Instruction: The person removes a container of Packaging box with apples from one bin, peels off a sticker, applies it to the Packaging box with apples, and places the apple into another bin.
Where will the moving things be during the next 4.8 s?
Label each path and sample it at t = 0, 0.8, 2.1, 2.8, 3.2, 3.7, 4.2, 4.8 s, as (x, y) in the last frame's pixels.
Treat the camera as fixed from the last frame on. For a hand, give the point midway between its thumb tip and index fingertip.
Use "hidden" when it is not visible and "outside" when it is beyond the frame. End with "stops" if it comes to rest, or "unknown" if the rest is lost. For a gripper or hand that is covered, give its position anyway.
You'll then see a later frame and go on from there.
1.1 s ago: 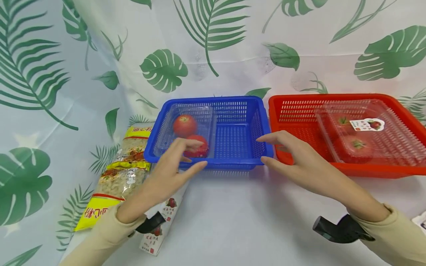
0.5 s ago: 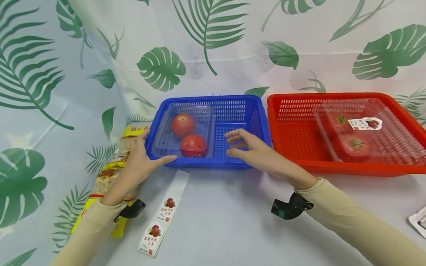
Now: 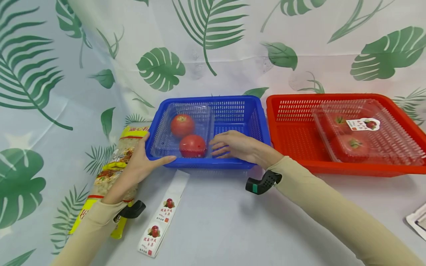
clear plastic box with two red fruits: (185, 131) (185, 130) (184, 128) (193, 120) (211, 156) (238, 211) (264, 224) (261, 227)
right hand: (219, 141) (209, 143) (210, 129) (221, 123) unknown

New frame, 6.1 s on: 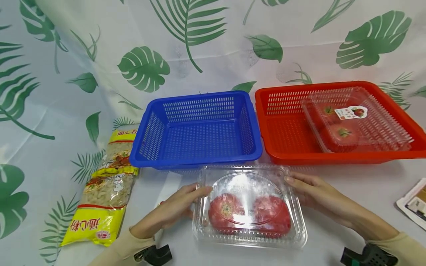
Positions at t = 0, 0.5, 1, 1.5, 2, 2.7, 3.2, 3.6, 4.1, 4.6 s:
white sticker backing strip: (167, 194) (167, 194) (167, 194) (167, 194) (167, 194) (161, 216) (161, 214) (184, 179) (219, 166) (227, 184)
apple label sticker: (157, 212) (157, 212) (157, 212) (157, 212) (157, 212) (164, 211) (164, 209) (185, 176) (221, 164) (237, 173)
left hand: (218, 187) (218, 186) (216, 185) (193, 189) (168, 205) (172, 213) (167, 213) (188, 184) (221, 172) (245, 178)
right hand: (292, 177) (290, 176) (289, 176) (289, 175) (291, 175) (289, 175) (289, 175) (295, 169) (266, 178) (245, 174)

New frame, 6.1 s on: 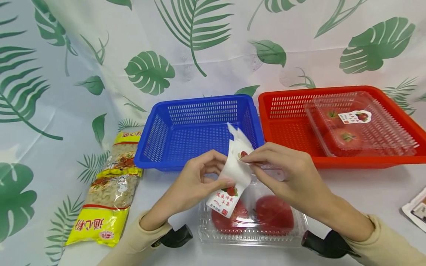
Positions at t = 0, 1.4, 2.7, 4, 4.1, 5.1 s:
white sticker backing strip: (233, 174) (163, 217) (184, 187) stops
apple label sticker: (244, 157) (249, 170) (243, 171) (245, 173) (246, 177) (248, 197)
left hand: (240, 174) (171, 208) (202, 195) (246, 178) (246, 181) (251, 197)
right hand: (254, 167) (264, 164) (262, 167) (256, 163) (256, 169) (260, 200)

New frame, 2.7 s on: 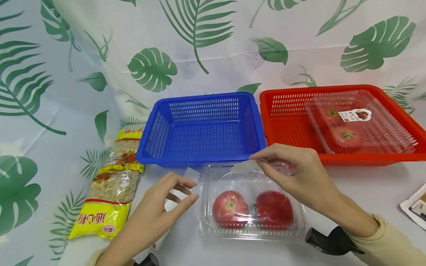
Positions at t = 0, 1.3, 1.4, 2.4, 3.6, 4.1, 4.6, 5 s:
apple label sticker: (245, 166) (246, 169) (248, 173) (249, 192) stops
left hand: (204, 190) (247, 174) (248, 177) (252, 192) (253, 186) (248, 180) (247, 178) (249, 186)
right hand: (264, 162) (257, 159) (258, 165) (261, 195) (257, 188) (256, 181) (259, 179) (264, 189)

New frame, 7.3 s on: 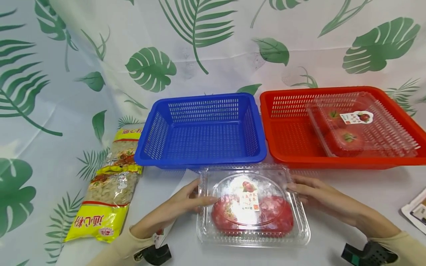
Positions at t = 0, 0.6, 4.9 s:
clear plastic box with two red fruits: (252, 205) (255, 222) hidden
apple label sticker: (249, 196) (253, 226) hidden
right hand: (294, 181) (287, 197) unknown

